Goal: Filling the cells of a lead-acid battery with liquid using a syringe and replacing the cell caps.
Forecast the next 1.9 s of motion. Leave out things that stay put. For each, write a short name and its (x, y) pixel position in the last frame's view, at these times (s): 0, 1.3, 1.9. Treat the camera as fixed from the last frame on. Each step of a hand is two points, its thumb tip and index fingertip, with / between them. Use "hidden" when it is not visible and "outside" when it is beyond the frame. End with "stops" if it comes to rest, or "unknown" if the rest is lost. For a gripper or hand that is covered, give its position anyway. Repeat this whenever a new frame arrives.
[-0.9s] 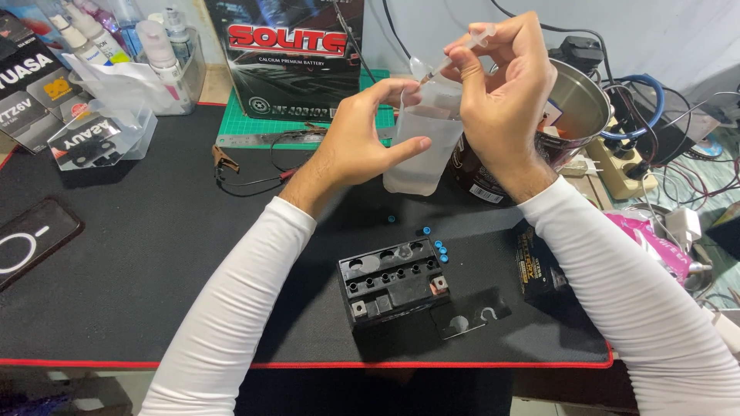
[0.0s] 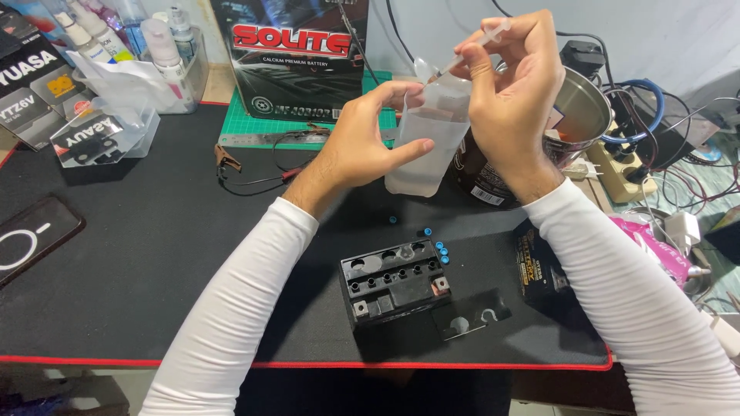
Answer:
clear plastic syringe: (467, 51) (467, 52) (444, 41)
left hand: (430, 145)/(424, 90) (406, 114)/(408, 90) (406, 98)/(420, 88)
right hand: (468, 37)/(491, 36) (474, 34)/(489, 22) (443, 26)/(450, 13)

